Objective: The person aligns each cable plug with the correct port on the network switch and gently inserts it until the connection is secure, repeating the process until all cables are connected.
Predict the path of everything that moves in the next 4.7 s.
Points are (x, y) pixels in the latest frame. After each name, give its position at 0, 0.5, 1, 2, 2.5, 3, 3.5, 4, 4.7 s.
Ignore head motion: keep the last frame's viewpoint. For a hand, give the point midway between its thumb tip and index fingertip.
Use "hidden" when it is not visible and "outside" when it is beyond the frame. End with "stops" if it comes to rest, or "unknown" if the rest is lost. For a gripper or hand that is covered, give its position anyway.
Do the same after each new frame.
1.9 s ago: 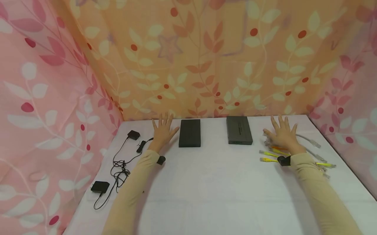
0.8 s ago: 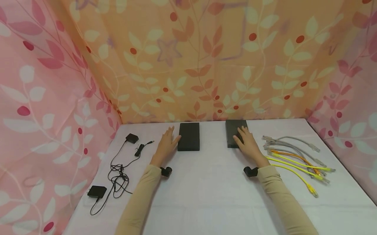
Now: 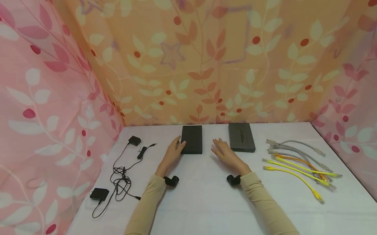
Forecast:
black network switch: (192, 140) (192, 139) (192, 139) (192, 141) (193, 144) (194, 147) (196, 149) stops
left hand: (181, 139) (184, 143) (187, 146) (188, 149) (187, 152) (188, 152) (189, 153) stops
right hand: (212, 146) (202, 148) (199, 149) (196, 154) (195, 160) (194, 166) (193, 169) (192, 169) (194, 163)

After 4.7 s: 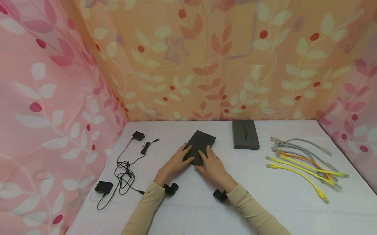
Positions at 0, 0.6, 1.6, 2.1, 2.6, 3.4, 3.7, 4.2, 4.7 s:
black network switch: (200, 146) (201, 147) (208, 152) (213, 153) (217, 152) stops
left hand: (192, 152) (195, 155) (204, 165) (210, 171) (218, 174) (215, 167) (203, 156) (175, 140) (159, 137)
right hand: (197, 160) (201, 160) (215, 163) (221, 162) (229, 158) stops

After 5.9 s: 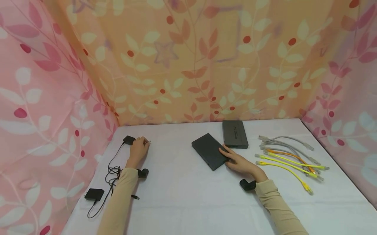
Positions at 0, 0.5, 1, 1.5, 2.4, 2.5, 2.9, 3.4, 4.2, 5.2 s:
left hand: (146, 143) (150, 142) (157, 144) (166, 148) (185, 157) (187, 158) (194, 161) (200, 164) (206, 167) (209, 166)

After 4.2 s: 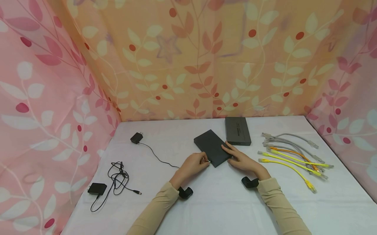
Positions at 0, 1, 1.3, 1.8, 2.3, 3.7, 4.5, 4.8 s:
black network switch: (213, 148) (213, 147) (212, 147) (212, 147) (212, 148) (207, 149) (204, 150) (200, 150)
left hand: (208, 164) (211, 163) (211, 163) (211, 164) (208, 165) (198, 162) (195, 150) (194, 150)
right hand: (225, 154) (224, 154) (223, 154) (223, 154) (223, 154) (215, 159) (211, 162) (206, 165)

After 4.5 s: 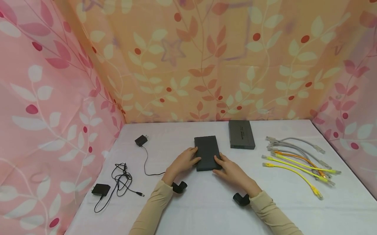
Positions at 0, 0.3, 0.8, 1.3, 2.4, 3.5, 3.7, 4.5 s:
black network switch: (207, 153) (203, 153) (201, 152) (201, 152) (200, 150) (199, 147) stops
right hand: (213, 165) (209, 168) (205, 170) (205, 168) (202, 166) (198, 163) stops

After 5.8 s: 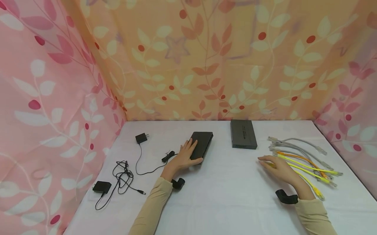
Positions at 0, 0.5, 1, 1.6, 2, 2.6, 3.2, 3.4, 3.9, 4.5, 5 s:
yellow ethernet cable: (302, 177) (302, 177) (294, 173) (285, 174) (277, 172) (253, 170) (240, 171) (237, 172) (229, 174) (228, 173) (226, 173)
right hand: (260, 162) (268, 164) (272, 167) (267, 163) (255, 156) (231, 155) (217, 157) (213, 158) (208, 159) (207, 156) (206, 155)

